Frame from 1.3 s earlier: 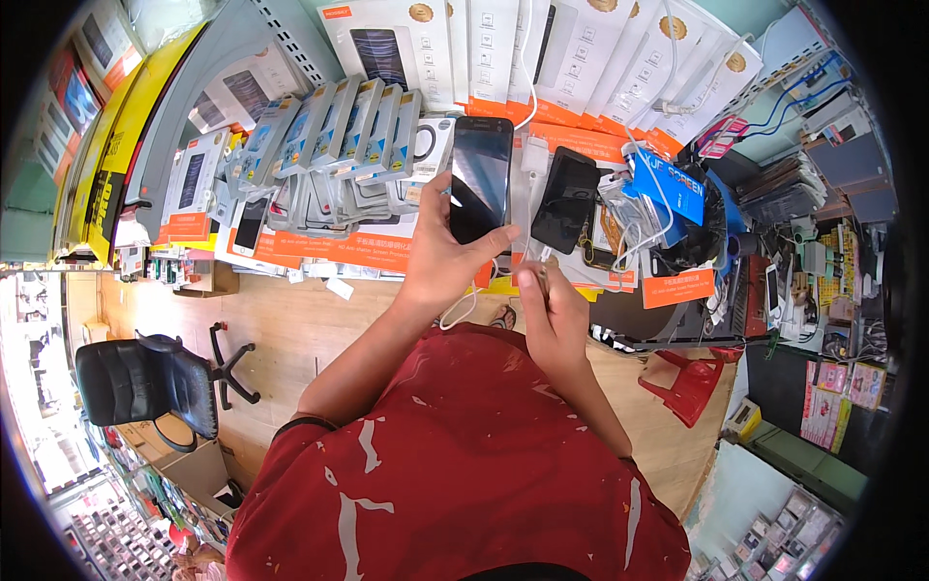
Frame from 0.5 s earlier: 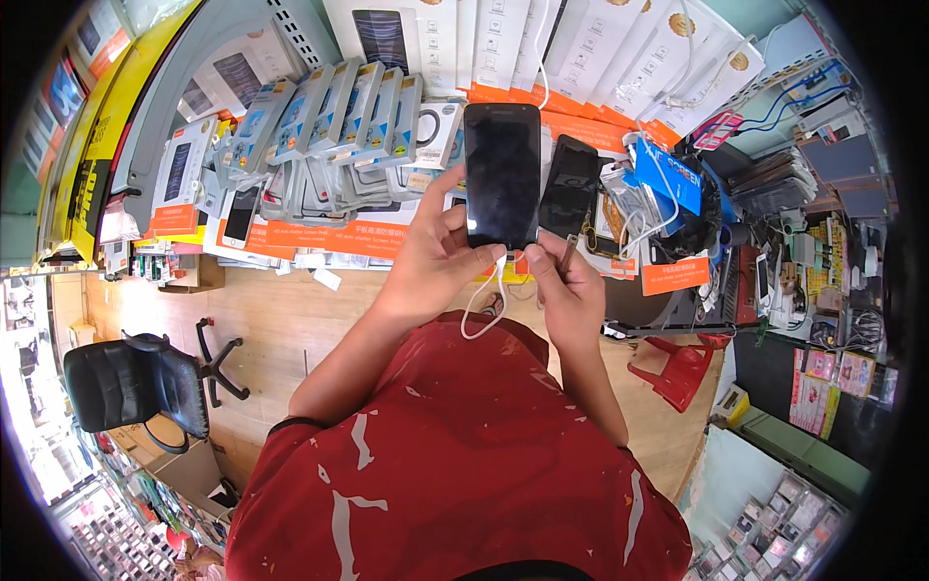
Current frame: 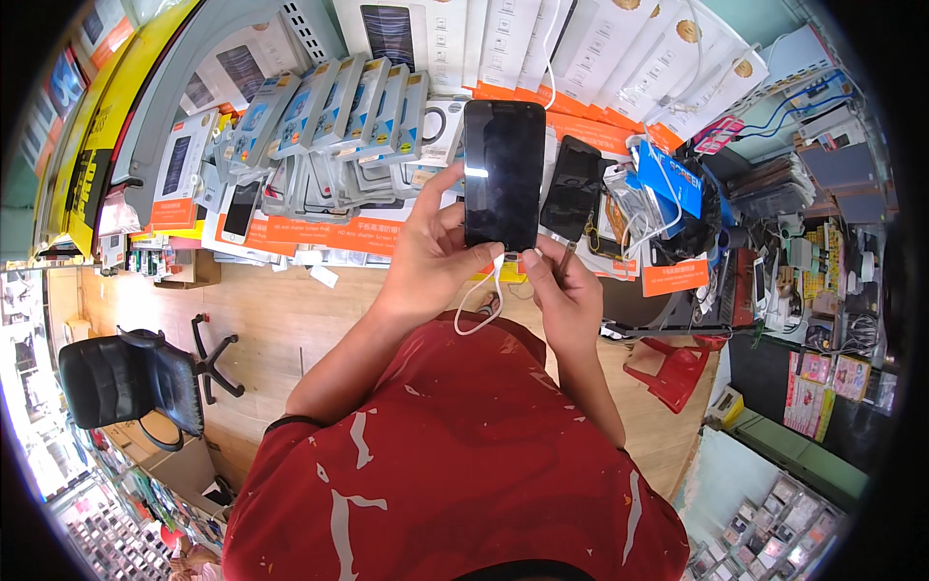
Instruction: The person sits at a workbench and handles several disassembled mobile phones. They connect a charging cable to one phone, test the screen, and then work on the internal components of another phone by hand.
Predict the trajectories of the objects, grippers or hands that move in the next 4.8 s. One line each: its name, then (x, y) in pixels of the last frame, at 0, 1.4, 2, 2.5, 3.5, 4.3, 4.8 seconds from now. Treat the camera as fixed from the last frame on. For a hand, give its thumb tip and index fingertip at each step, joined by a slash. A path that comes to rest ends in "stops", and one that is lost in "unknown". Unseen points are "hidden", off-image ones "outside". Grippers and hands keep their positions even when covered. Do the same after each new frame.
black smartphone with blue lock screen: (504, 176) (492, 165) (422, 127) (462, 154) (473, 165) (481, 168) (486, 166)
white charging cable: (463, 333) (483, 335) (471, 344) (474, 335) (475, 340) (476, 336) (474, 331)
slim metal tweezers: (563, 263) (539, 277) (529, 291) (537, 257) (538, 248) stops
left hand: (497, 251)/(465, 165) (493, 247)/(457, 160) (449, 198)/(406, 133) (473, 228)/(435, 157) (479, 237)/(444, 166) (484, 239)/(465, 171) (488, 239)/(484, 176)
right hand: (527, 257)/(526, 236) (505, 263)/(508, 263) (497, 287)/(503, 290) (497, 256)/(496, 253) (498, 252)/(494, 258) (499, 252)/(495, 255) (501, 244)/(497, 247)

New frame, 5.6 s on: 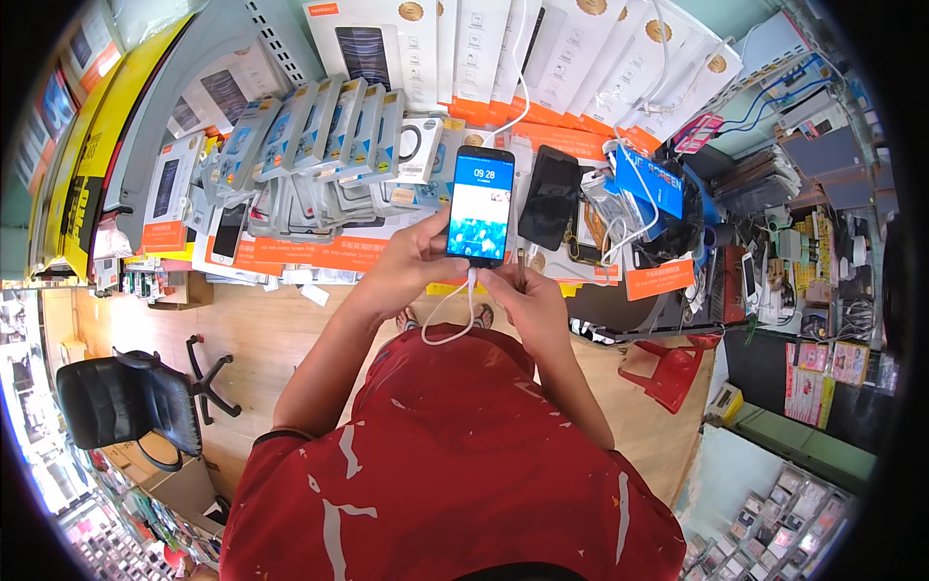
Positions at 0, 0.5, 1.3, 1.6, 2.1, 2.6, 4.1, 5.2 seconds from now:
black smartphone with blue lock screen: (480, 206) (483, 218) (473, 218) (478, 218) (478, 224) (470, 230) (467, 198) (467, 198)
white charging cable: (431, 343) (433, 319) stops
slim metal tweezers: (521, 273) (550, 278) (533, 281) (524, 282) (502, 277) (508, 280) (582, 311) (639, 235)
left hand: (466, 269)/(477, 209) (466, 271)/(483, 222) (459, 263)/(461, 217) (453, 258)/(446, 217) (454, 260)/(450, 230) (449, 272)/(444, 241) (559, 230)/(550, 155) (557, 245)/(514, 153)
right hand: (483, 273)/(487, 279) (513, 278)/(511, 283) (501, 282)/(502, 283) (492, 288)/(496, 283) (473, 288)/(483, 280) (474, 286)/(479, 272) (554, 309)/(548, 299) (601, 232)/(588, 208)

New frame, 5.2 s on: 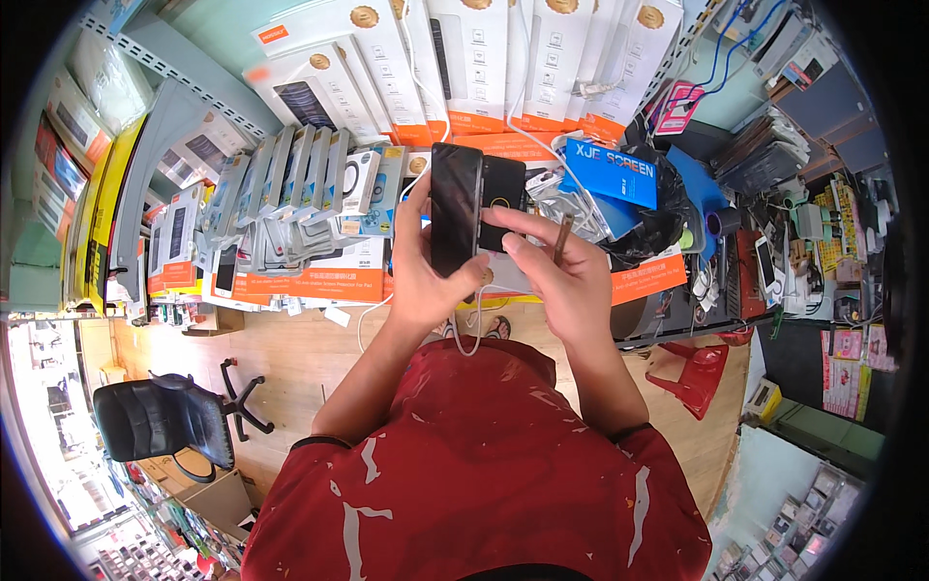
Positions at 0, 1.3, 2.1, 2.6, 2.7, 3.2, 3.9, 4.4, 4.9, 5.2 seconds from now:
black smartphone with exposed internals: (456, 211) (447, 218) (466, 222) (466, 226) (465, 228) (464, 232) (461, 230) (368, 229) (341, 256) (253, 267)
grayish white charging cable: (469, 350) (469, 350) (469, 350) hidden hidden hidden hidden (441, 313) (438, 329) (483, 310)
slim metal tweezers: (562, 240) (546, 259) (576, 276) (580, 291) (579, 293) (577, 300) (573, 291) (447, 330) (430, 352) (489, 337)
left hand: (480, 261)/(429, 174) (465, 281)/(408, 179) (476, 294)/(416, 177) (478, 301)/(411, 178) (476, 304)/(408, 179) (476, 305)/(403, 179) (470, 300)/(405, 180) (370, 251)/(386, 174) (341, 265)/(358, 195) (246, 277)/(254, 210)
right hand: (510, 243)/(498, 218) (478, 250)/(475, 222) (502, 266)/(497, 235) (504, 273)/(493, 241) (505, 276)/(492, 244) (504, 281)/(492, 250) (497, 273)/(487, 241) (420, 330)/(428, 317) (409, 349)/(416, 340) (461, 332)/(466, 326)

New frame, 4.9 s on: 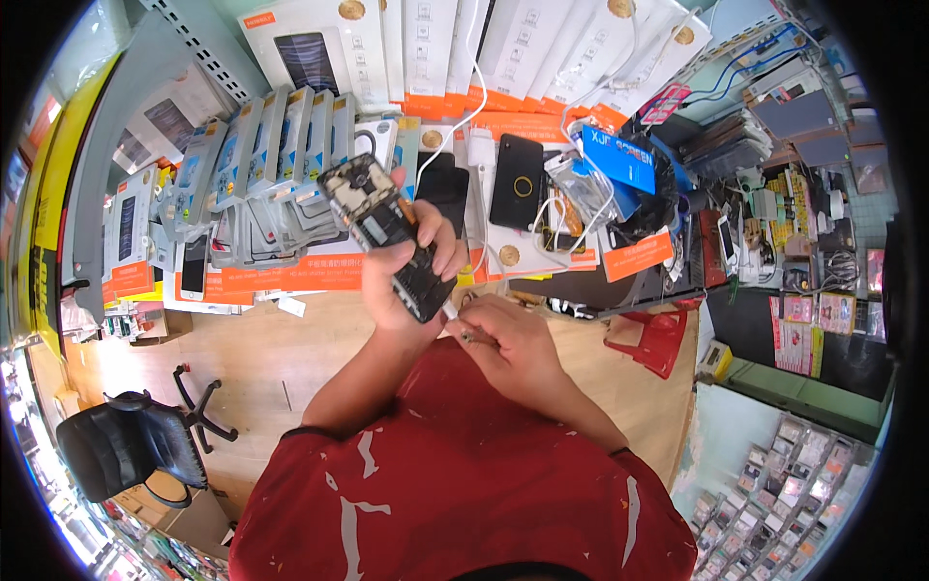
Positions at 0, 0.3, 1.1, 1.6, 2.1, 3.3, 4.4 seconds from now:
black smartphone with exposed internals: (388, 237) (278, 258) (317, 487) (281, 549) (244, 554) (205, 531) (185, 488)
grayish white charging cable: (450, 311) (503, 295) hidden hidden hidden hidden hidden
slim metal tweezers: (479, 337) (536, 315) (381, 349) (238, 477) (204, 506) (197, 541) (201, 556)
left hand: (395, 248)/(405, 165) (279, 271)/(277, 178) (331, 508)/(283, 448) (271, 560)/(262, 535) (242, 562)/(234, 545) (211, 539)/(205, 527) (191, 497)/(190, 492)
right hand: (454, 336)/(461, 326) (507, 313)/(510, 307) (365, 379)/(361, 375) (241, 486)/(242, 480) (203, 506)/(204, 504) (195, 538)/(193, 537) (241, 578)/outside

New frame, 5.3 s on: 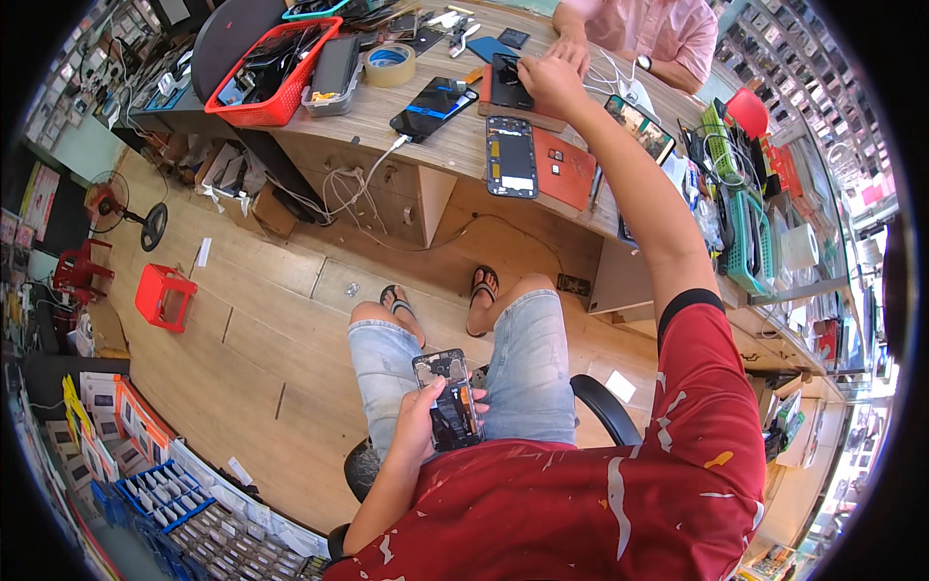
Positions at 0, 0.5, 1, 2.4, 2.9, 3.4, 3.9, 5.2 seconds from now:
black smartphone with exposed internals: (447, 399) (445, 398) (441, 400) (494, 415) (525, 412) (549, 408) (537, 416) (534, 417)
black plastic motherboard cover: (509, 67) (511, 49) (500, 56) (501, 385) (536, 381) (561, 378) (552, 386) (550, 388)
left hand: (438, 377)/(467, 376) (435, 376)/(465, 374) (431, 377)/(459, 374) (494, 389)/(508, 372) (526, 383)/(538, 369) (551, 380)/(561, 367) (535, 385)/(550, 377) (528, 390)/(547, 381)
right hand: (519, 68)/(524, 67) (533, 43)/(536, 52) (513, 42)/(508, 54) (526, 372)/(521, 361) (557, 384)/(558, 354) (578, 389)/(579, 352) (565, 400)/(571, 367) (567, 400)/(570, 376)

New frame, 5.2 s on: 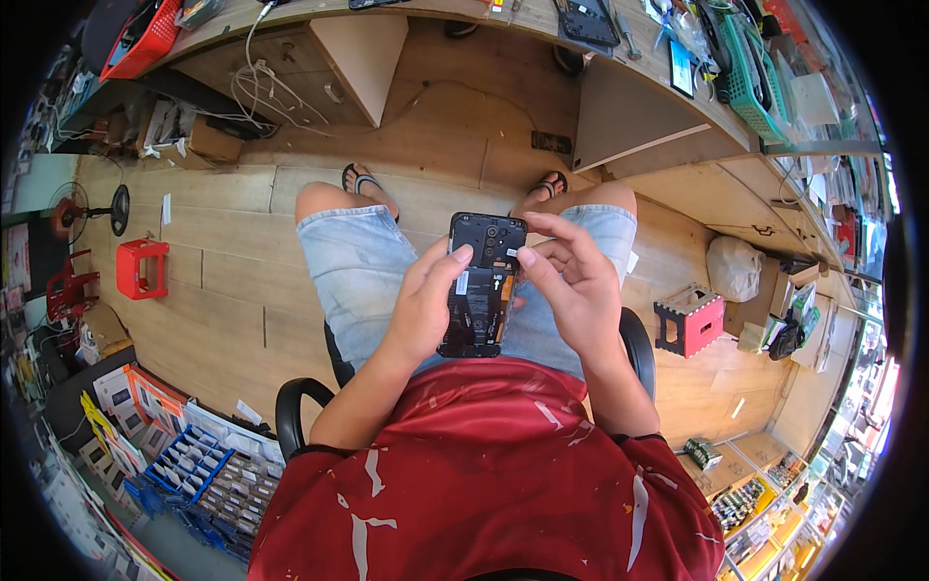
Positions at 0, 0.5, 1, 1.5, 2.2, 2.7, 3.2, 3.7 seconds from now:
black smartphone with exposed internals: (479, 286) (481, 304) (485, 307) (485, 304) (483, 306) (483, 306) (503, 299) (500, 295)
black plastic motherboard cover: (488, 240) (491, 264) (495, 267) (493, 262) (489, 263) (490, 264) (513, 253) (513, 254)
left hand: (462, 248)/(494, 234) (471, 257)/(498, 262) (478, 260)/(494, 273) (489, 266)/(501, 268) (508, 297)/(502, 276) (509, 299)/(501, 276) (479, 264)/(504, 255) (480, 269)/(496, 258)
right hand: (521, 257)/(523, 223) (515, 257)/(515, 240) (510, 258)/(509, 246) (510, 250)/(510, 243) (504, 252)/(507, 244) (506, 253)/(508, 246) (531, 236)/(525, 230) (526, 249)/(524, 230)

